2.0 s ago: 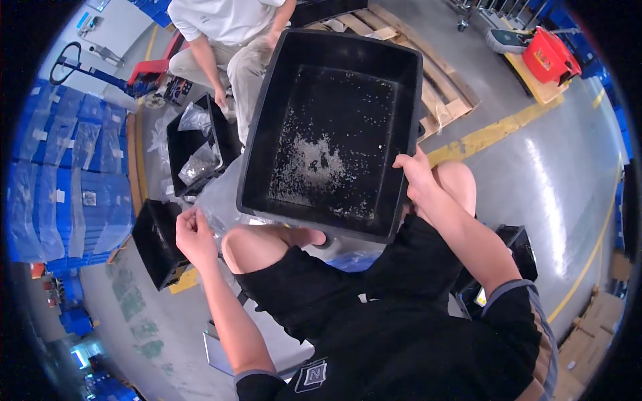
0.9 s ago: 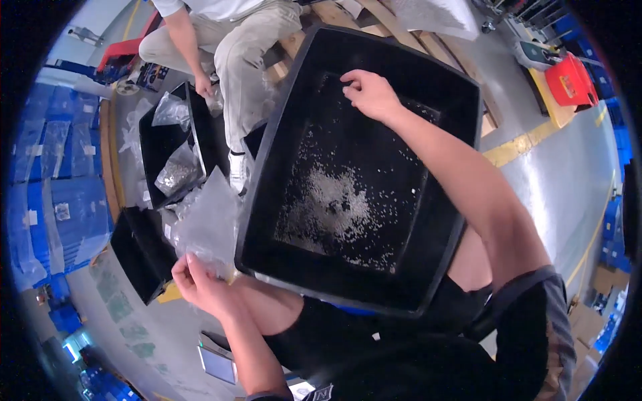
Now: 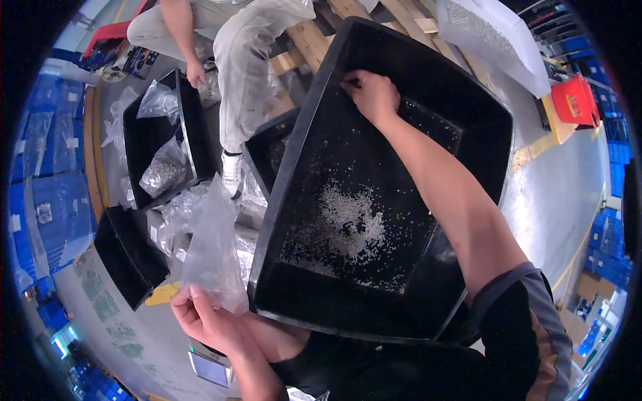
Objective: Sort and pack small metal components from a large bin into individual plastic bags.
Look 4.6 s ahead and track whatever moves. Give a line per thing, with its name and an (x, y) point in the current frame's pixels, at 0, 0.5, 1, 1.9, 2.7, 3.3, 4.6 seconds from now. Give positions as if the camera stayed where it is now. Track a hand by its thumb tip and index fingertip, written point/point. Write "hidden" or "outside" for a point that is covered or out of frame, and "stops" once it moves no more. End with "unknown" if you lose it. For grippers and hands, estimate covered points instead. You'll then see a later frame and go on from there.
clear plastic bag: (214, 249) (214, 250) (212, 255) (208, 255) (204, 277) (189, 283) (207, 266)
left hand: (192, 290)/(194, 293) (191, 292)/(193, 295) (192, 293)/(195, 298) (194, 286)/(198, 290) (211, 280)/(211, 279) (196, 291)/(196, 287) (185, 292)/(183, 291)
right hand: (344, 87)/(350, 79) (349, 88)/(352, 79) (352, 88)/(346, 81) (415, 72)/(411, 74) outside/(71, 366) outside (415, 202)/(411, 198)

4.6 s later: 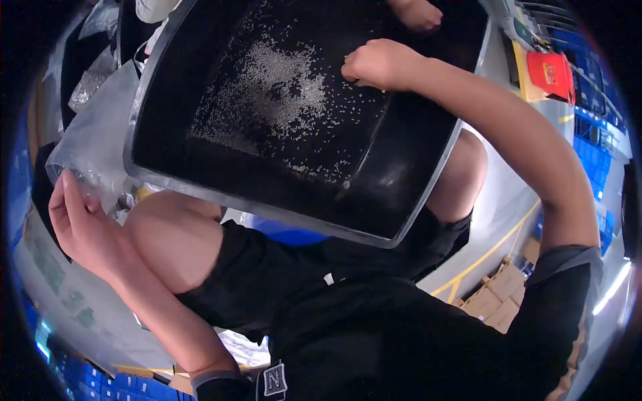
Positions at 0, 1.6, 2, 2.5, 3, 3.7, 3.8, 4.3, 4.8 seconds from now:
clear plastic bag: (95, 138) (84, 140) (87, 150) (91, 142) (92, 135) stops
left hand: (66, 176)/(67, 178) (59, 187)/(60, 185) (57, 192)/(57, 188) (62, 188)/(61, 188) stops
right hand: (364, 81)/(360, 76) (357, 176)/(360, 177) (362, 169)/(363, 171) (396, 154)/(398, 159) (506, 103)/(510, 97) (384, 89)/(384, 90) (381, 92)/(384, 92) (436, 47)/(435, 43) (379, 53)/(378, 40)

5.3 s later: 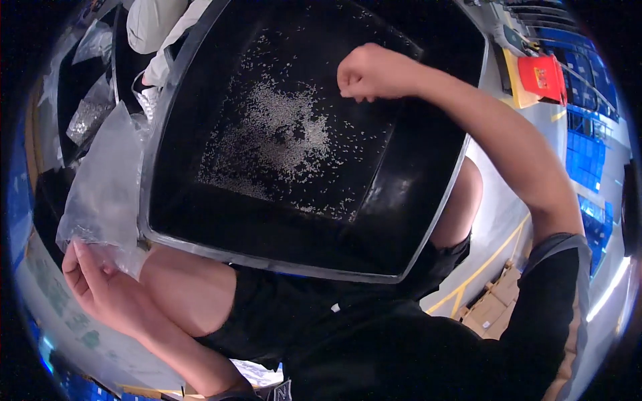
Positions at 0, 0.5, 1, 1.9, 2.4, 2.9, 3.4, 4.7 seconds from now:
right hand: (349, 87)/(353, 85) (395, 70)/(394, 74) (392, 91)/(391, 82) (385, 77)/(383, 74) (391, 79)/(388, 81) (441, 28)/(438, 37) (389, 75)/(383, 68) (371, 59)/(374, 56)

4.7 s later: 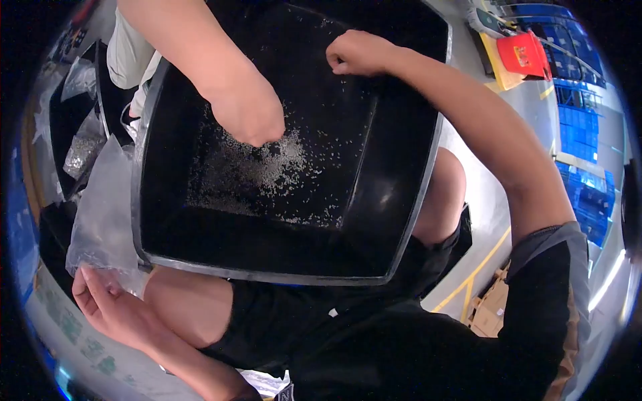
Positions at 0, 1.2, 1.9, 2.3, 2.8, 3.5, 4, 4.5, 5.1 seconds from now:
clear plastic bag: (104, 216) (105, 217) (104, 217) (105, 219) (105, 219) (104, 217) (103, 220) (103, 229) (104, 223)
right hand: (338, 66)/(340, 63) (352, 70)/(355, 63) (347, 62)/(346, 61) (349, 25)/(350, 33) (353, 57)/(353, 53) (371, 29)/(372, 42) (382, 80)/(377, 74) (374, 83)/(374, 75) (371, 99)/(374, 86)

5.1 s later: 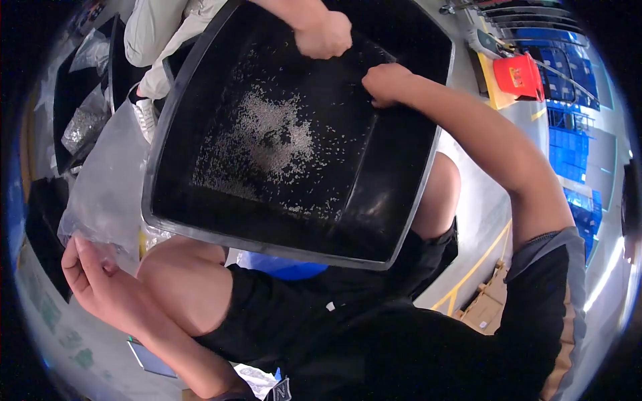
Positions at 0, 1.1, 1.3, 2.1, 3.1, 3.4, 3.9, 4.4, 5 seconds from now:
clear plastic bag: (107, 185) (109, 183) (106, 183) (102, 197) (106, 188) (106, 187) (110, 174) (106, 189) (105, 192)
right hand: (377, 104)/(380, 92) (413, 28)/(416, 62) (380, 81)/(379, 75) (400, 56)/(410, 70) (361, 75)/(362, 73) (477, 46)/(478, 67) (395, 52)/(394, 50) (388, 70)/(385, 69) (392, 67)/(398, 80)

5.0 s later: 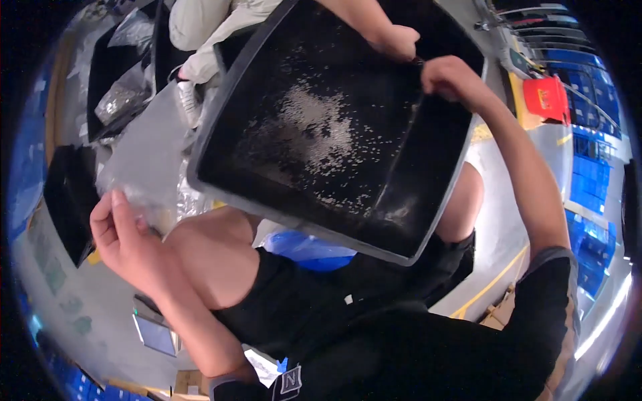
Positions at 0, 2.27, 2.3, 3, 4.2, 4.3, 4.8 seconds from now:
large black plastic bin: (336, 125) (336, 125) (336, 125) (336, 125) (332, 87) (333, 89) (332, 95)
clear plastic bag: (145, 155) (147, 197) (136, 204) (376, 206) (327, 140) (330, 141) (351, 212)
left hand: (115, 195)/(115, 195) (174, 213)/(164, 218) (186, 233)/(175, 240) (366, 128)/(363, 128) (403, 55)/(398, 51) (401, 54)/(396, 50) (388, 41)/(382, 45)
right hand: (430, 76)/(435, 89) (330, 273)/(312, 186) (321, 301)/(299, 213) (391, 241)/(393, 233) (371, 245)/(353, 235) (375, 239)/(357, 236) (380, 245)/(375, 238)

